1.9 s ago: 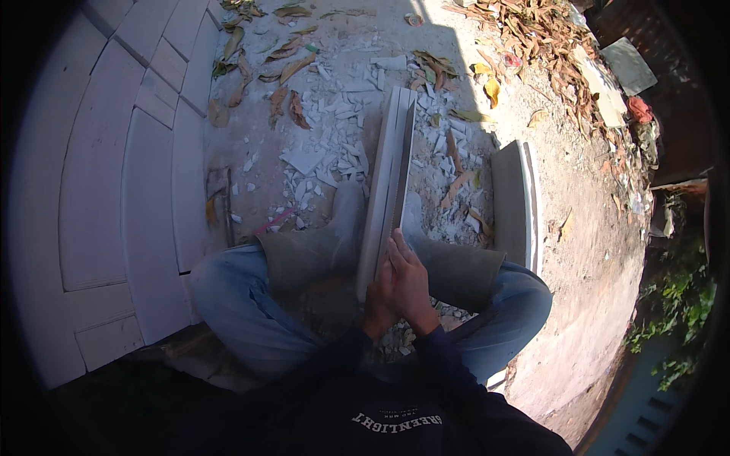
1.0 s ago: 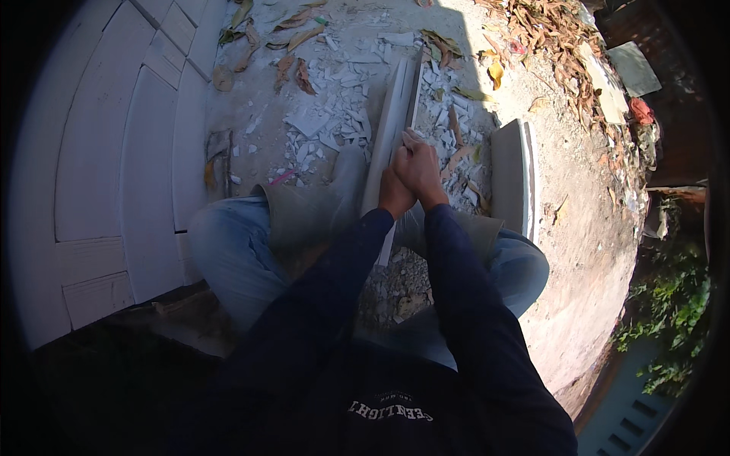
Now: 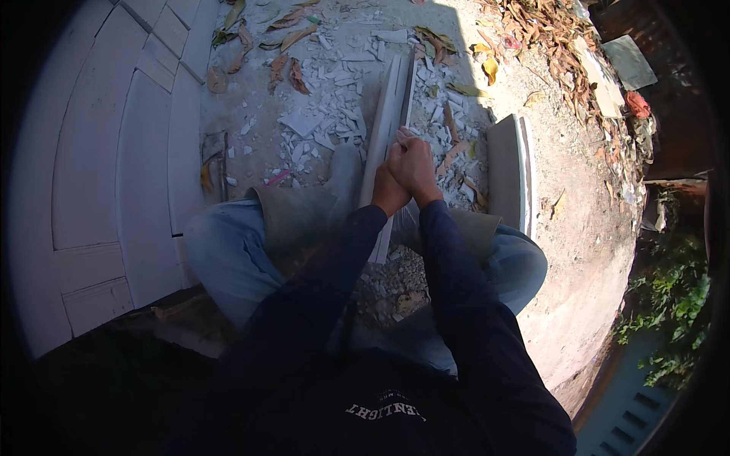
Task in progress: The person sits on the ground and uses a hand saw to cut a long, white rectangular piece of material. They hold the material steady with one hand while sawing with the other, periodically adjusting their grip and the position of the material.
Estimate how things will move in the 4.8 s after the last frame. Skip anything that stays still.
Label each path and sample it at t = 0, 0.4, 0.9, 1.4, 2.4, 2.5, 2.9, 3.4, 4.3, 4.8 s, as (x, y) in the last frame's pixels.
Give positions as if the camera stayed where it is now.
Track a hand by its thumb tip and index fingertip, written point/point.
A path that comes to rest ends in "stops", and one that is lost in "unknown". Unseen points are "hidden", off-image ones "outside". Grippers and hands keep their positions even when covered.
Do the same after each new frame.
hand saw with red handle: (406, 112) (398, 167) (394, 193) (395, 201) (384, 206) (401, 185) (392, 179) (386, 209) (392, 178) (391, 192)
left hand: (416, 180)/(407, 164) (411, 223)/(399, 205) (411, 232)/(399, 214) (402, 255)/(391, 234) (374, 265)/(380, 242) (403, 246)/(395, 225) (399, 249)/(389, 231) (400, 280)/(386, 256) (403, 252)/(391, 231) (402, 257)/(388, 237)
right hand: (396, 152)/(396, 140) (386, 218)/(388, 198) (379, 245)/(382, 223) (377, 250)/(381, 229) (375, 259)/(375, 240) (388, 234)/(388, 216) (382, 235)/(379, 216) (379, 268)/(379, 246) (381, 238)/(380, 218) (378, 246)/(379, 226)

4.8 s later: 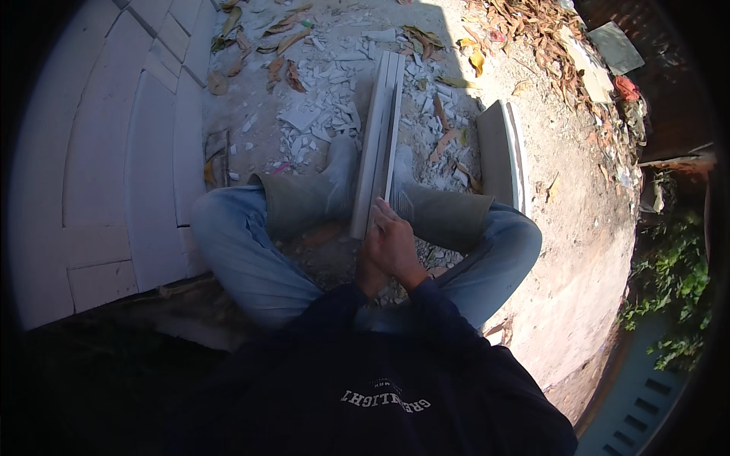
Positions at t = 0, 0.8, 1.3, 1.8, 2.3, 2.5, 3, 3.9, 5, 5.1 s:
hand saw with red handle: (388, 171) (389, 146) (387, 144) (394, 154) (399, 99) (396, 107) (386, 153) (393, 121) (393, 166) (369, 189)
left hand: (401, 236)/(387, 216) (408, 225)/(397, 204) (405, 212)/(397, 197) (405, 207)/(395, 199) (408, 139)/(396, 137) (408, 146)/(398, 137) (406, 217)/(390, 190) (406, 190)/(390, 172) (409, 247)/(396, 218) (390, 262)/(373, 235)
right hand: (377, 222)/(378, 203) (383, 199)/(379, 184) (388, 189)/(394, 169) (390, 215)/(376, 209) (407, 157)/(386, 160) (422, 134)/(412, 142) (376, 199)/(387, 181) (381, 173)/(382, 160) (382, 222)/(383, 201) (360, 255)/(362, 233)

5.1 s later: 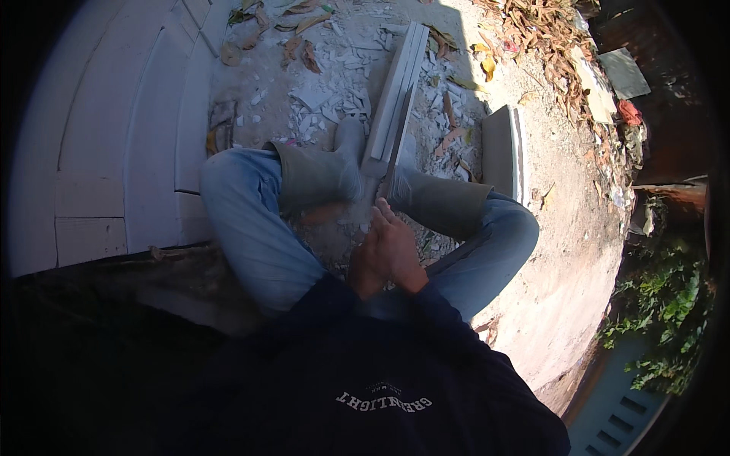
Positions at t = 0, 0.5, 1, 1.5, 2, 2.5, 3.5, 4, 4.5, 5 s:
hand saw with red handle: (390, 169) (418, 145) (416, 156) (415, 149) (414, 158) (415, 163) (383, 173) (404, 169) (407, 157) (413, 148)
left hand: (399, 244)/(387, 214) (422, 214)/(413, 192) (423, 227)/(414, 203) (418, 220)/(409, 201) (414, 230)/(406, 211) (414, 236)/(405, 215) (391, 248)/(376, 227) (412, 232)/(400, 209) (414, 225)/(407, 212) (419, 218)/(412, 203)
right hand: (373, 232)/(377, 211) (403, 192)/(404, 179) (401, 206)/(403, 190) (401, 195)/(401, 184) (394, 208)/(397, 193) (396, 216)/(396, 203) (366, 230)/(369, 220) (388, 222)/(389, 208) (399, 206)/(396, 193) (410, 168)/(430, 144)

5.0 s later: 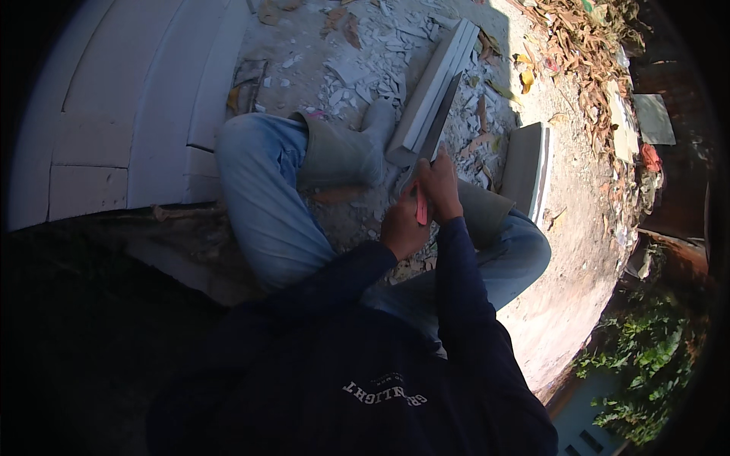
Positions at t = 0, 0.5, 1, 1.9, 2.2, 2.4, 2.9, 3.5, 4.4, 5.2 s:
hand saw with red handle: (431, 142) (425, 143) (424, 143) (432, 128) (415, 152) (439, 117) (441, 113) (435, 115) (439, 110) (419, 144)
left hand: (428, 215)/(422, 199) (407, 240)/(404, 234) (402, 242)/(395, 239) (403, 225)/(400, 223) (387, 247)/(382, 246) (409, 213)/(404, 210) (410, 209)/(404, 208) (402, 210)/(397, 206) (404, 210)/(398, 204) (385, 244)/(382, 241)
right hand: (425, 162)/(447, 141) (406, 179)/(438, 147) (403, 180)/(435, 150) (410, 161)/(443, 135) (394, 190)/(427, 157) (416, 150)/(448, 124) (418, 148)/(449, 120) (413, 147)/(445, 119) (419, 139)/(449, 113) (400, 177)/(430, 146)

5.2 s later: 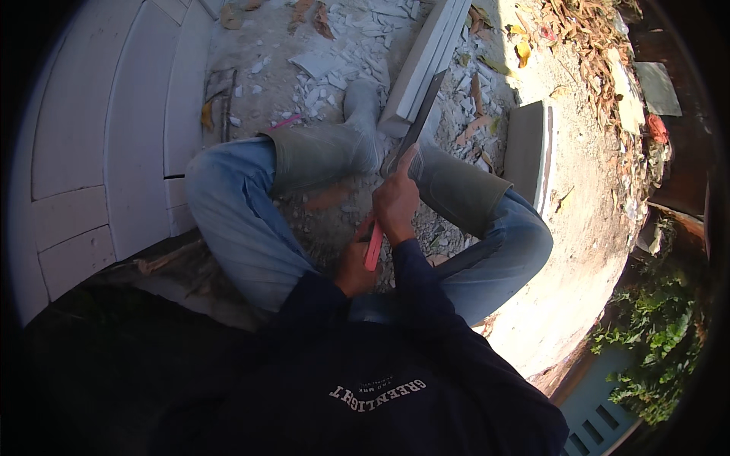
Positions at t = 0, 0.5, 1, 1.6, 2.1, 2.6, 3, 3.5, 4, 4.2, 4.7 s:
hand saw with red handle: (409, 140) (408, 142) (412, 136) (424, 110) (426, 107) (432, 97) (433, 87) (422, 114) (373, 10) (382, 15) (400, 16)
left hand: (380, 254)/(376, 251) (379, 252)/(378, 248) (382, 251)/(378, 247) (406, 206)/(396, 208) (399, 207)/(394, 211) (415, 184)/(407, 189) (413, 178)/(403, 188) (401, 213)/(394, 220) (344, 73)/(324, 93) (365, 70)/(344, 93) (379, 77)/(365, 96)
right hand: (392, 178)/(423, 141) (389, 180)/(423, 142) (394, 171)/(426, 138) (403, 144)/(433, 117) (402, 142)/(432, 116) (415, 126)/(441, 101) (408, 117)/(440, 94) (414, 127)/(428, 118) (409, 123)/(424, 94) (413, 122)/(425, 97) (444, 105)/(450, 94)

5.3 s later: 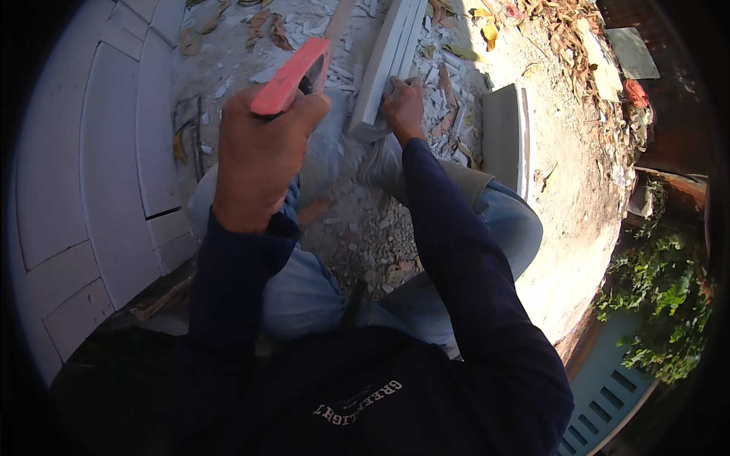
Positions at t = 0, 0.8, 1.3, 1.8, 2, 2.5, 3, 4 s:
hand saw with red handle: (331, 36) (349, 61) (368, 88) (390, 117) (391, 114) (393, 114) (405, 71) (402, 63)
long white grooved slab: (388, 59) (385, 63) (376, 105) (374, 98) stops
left hand: (318, 99)/(307, 128) (329, 115)/(316, 145) (355, 141)/(340, 169) (394, 166)/(386, 165) (402, 174)/(388, 154) (402, 187)/(389, 152) (411, 132)/(391, 111) (416, 121)/(402, 104)
right hand: (391, 94)/(394, 79) (370, 141)/(380, 142) (362, 202)/(369, 202) (394, 139)/(411, 116) (367, 150)/(396, 121) (360, 159)/(387, 131) (384, 107)/(391, 96) (393, 98)/(396, 90)

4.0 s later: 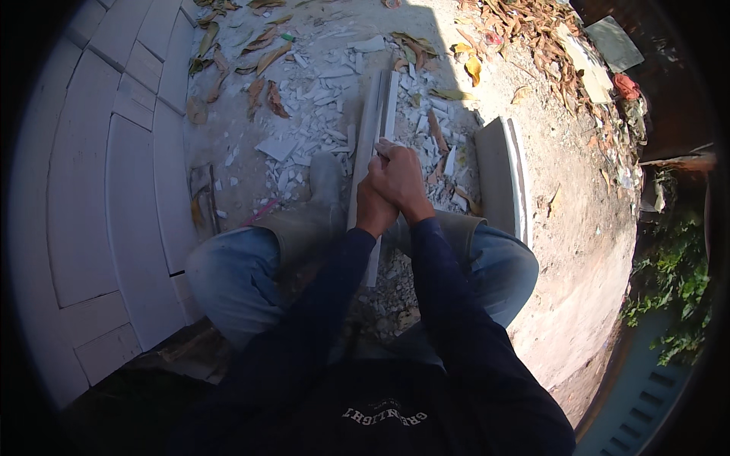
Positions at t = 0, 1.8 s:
hand saw with red handle: (382, 125) (376, 148)
left hand: (402, 179)/(388, 164) (400, 203)/(382, 180)
right hand: (377, 161)/(380, 152) (373, 194)/(370, 178)

